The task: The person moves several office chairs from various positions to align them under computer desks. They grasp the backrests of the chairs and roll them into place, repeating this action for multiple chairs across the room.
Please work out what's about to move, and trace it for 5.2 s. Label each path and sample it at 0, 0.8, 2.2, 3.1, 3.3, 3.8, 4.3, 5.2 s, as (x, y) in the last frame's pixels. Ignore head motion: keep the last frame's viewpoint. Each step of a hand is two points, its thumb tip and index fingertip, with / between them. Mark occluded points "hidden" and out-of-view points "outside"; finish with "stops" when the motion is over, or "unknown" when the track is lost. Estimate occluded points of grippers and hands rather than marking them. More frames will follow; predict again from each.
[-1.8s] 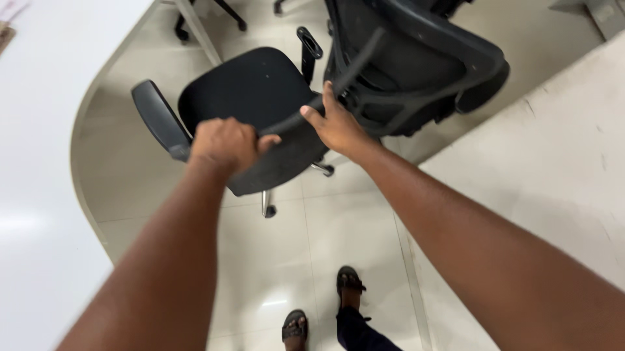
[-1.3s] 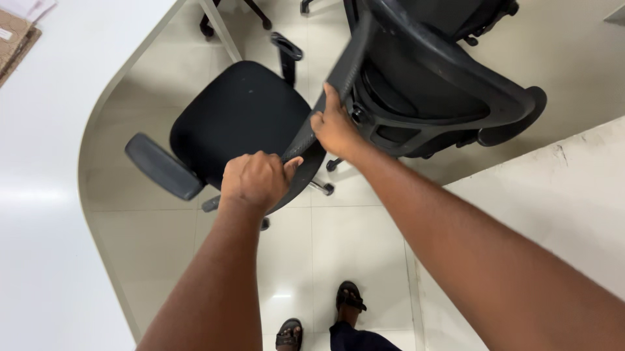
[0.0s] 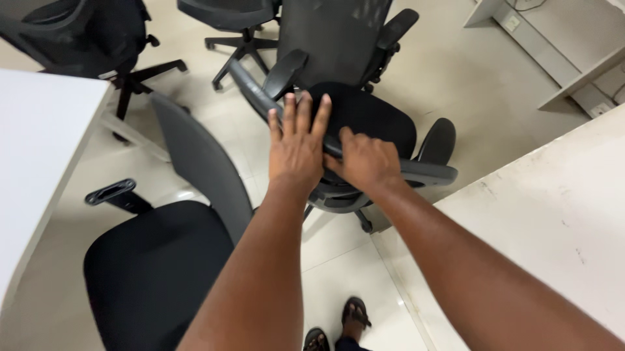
black mesh chair with oval armrests: (352, 146) (332, 56) outside (359, 0) (361, 0) outside outside outside
left hand: (319, 148)/(326, 97) (304, 56)/(323, 44) (336, 9)/outside (382, 14)/(388, 2) (407, 9)/(406, 2) outside outside outside
right hand: (323, 159)/(347, 136) (320, 52)/(339, 53) (348, 12)/(368, 5) (404, 3)/(405, 16) (424, 4)/(423, 15) outside outside outside

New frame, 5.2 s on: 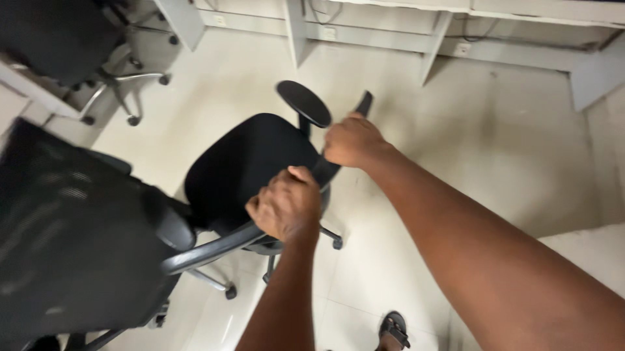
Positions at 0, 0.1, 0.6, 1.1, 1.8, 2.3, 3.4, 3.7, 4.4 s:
black mesh chair with oval armrests: (262, 185) (267, 181) (280, 167) (289, 158) (388, 129) (498, 117) outside outside outside
left hand: (289, 169)/(295, 188) (294, 167)/(298, 185) (325, 155)/(330, 175) (335, 144)/(339, 164) (418, 134)/(408, 151) (434, 106)/(426, 112) (577, 101)/(551, 113) (614, 113)/(581, 125) (603, 133)/(584, 139)
right hand: (332, 148)/(337, 151) (333, 141)/(336, 145) (349, 114)/(348, 121) (352, 118)/(364, 128) (456, 107)/(460, 137) (550, 129)/(554, 143) outside outside outside

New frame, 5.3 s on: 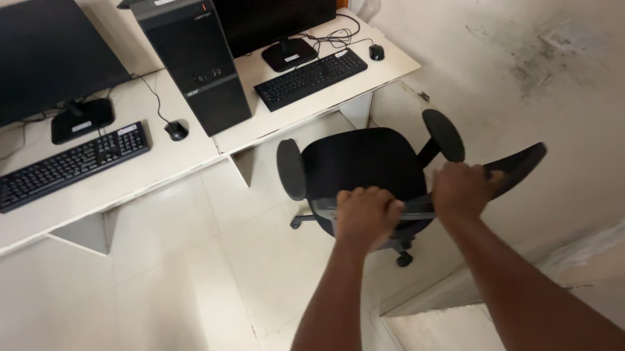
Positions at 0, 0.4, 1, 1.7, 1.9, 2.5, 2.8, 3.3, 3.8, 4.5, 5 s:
black mesh chair with oval armrests: (369, 185) (371, 186) (369, 185) (334, 181) stops
left hand: (397, 202)/(387, 205) (410, 209)/(399, 175) (395, 236)/(404, 190) outside outside outside outside outside outside outside outside
right hand: (444, 173)/(447, 185) (434, 183)/(436, 188) (425, 183)/(428, 175) (222, 339)/(221, 312) outside outside outside outside outside outside outside

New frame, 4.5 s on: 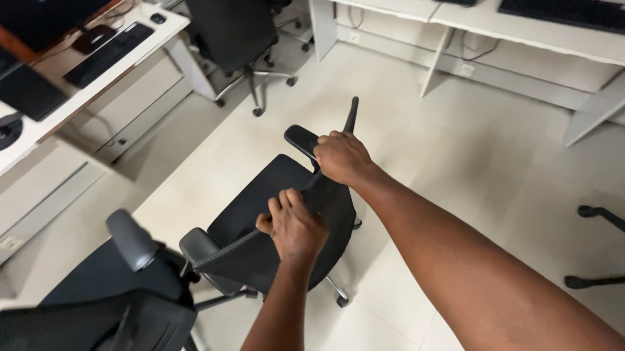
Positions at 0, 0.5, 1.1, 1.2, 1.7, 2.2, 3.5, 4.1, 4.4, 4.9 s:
dark gray-backed chair with chrome base: (283, 229) (394, 180) (520, 150) (537, 141) (582, 111) (602, 87) (579, 63) (559, 64) (560, 57) (553, 68)
left hand: (312, 219)/(300, 203) (402, 193)/(404, 165) (492, 154)/(491, 141) (496, 142)/(495, 123) (500, 114)/(500, 94) (526, 89)/(528, 70) (496, 73)/(496, 55) (503, 72)/(507, 50) (511, 67)/(511, 46) (529, 72)/(533, 58)
right hand: (321, 158)/(323, 162) (449, 151)/(444, 156) (547, 154)/(563, 169) (559, 150)/(571, 162) (583, 137)/(601, 141) (601, 117)/(622, 124) (572, 85)/(584, 99) (578, 86)/(592, 101) (585, 81)/(604, 93) (611, 84)/outside

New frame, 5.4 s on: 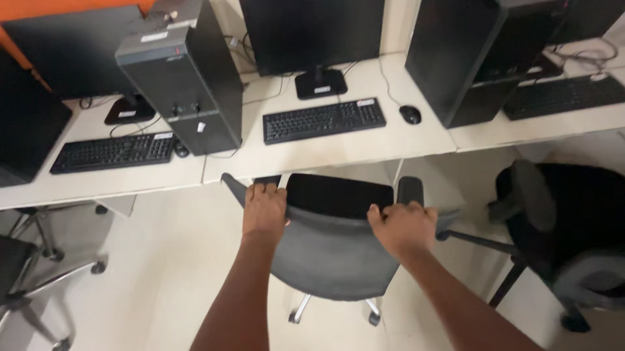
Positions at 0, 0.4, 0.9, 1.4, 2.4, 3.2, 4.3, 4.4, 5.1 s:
dark gray-backed chair with chrome base: (332, 244) (350, 226) (346, 225) (364, 218) (387, 220) (384, 240) hidden hidden hidden
left hand: (288, 218)/(281, 195) (308, 210)/(302, 188) (307, 217)/(299, 199) (327, 210)/(322, 194) (309, 214)/(300, 195) (332, 273)/(344, 236) outside outside unknown
right hand: (376, 207)/(390, 220) (401, 189)/(413, 195) (395, 192)/(406, 202) (416, 174)/(424, 181) (399, 188)/(410, 209) (399, 168)/(404, 162) outside outside outside

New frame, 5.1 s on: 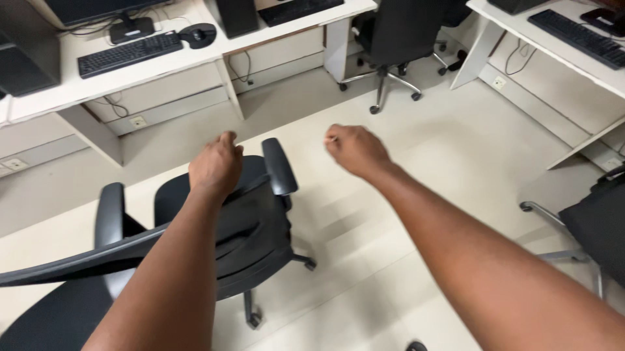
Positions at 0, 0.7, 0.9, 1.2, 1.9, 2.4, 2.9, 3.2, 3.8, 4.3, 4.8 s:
black mesh chair with long armrests: (210, 239) (185, 227) (183, 223) (181, 221) (175, 164) (176, 125) (176, 125) hidden hidden hidden hidden
left hand: (239, 147)/(233, 139) (235, 170)/(230, 187) (236, 175)/(234, 195) (244, 174)/(243, 187) (201, 134)/(200, 144) (208, 107)/(205, 105) (304, 54)/(306, 58) (326, 51)/(327, 56) (365, 10)/(367, 13) (384, 5)/(384, 9) (397, 13)/(396, 14)
right hand: (327, 142)/(330, 140) (263, 175)/(270, 185) (269, 170)/(278, 186) (273, 165)/(279, 178) (243, 145)/(250, 134) (357, 117)/(370, 106) (383, 63)/(398, 59) (403, 54)/(417, 53) (413, 15)/(423, 16) (430, 7)/(437, 6) (435, 17)/(441, 13)

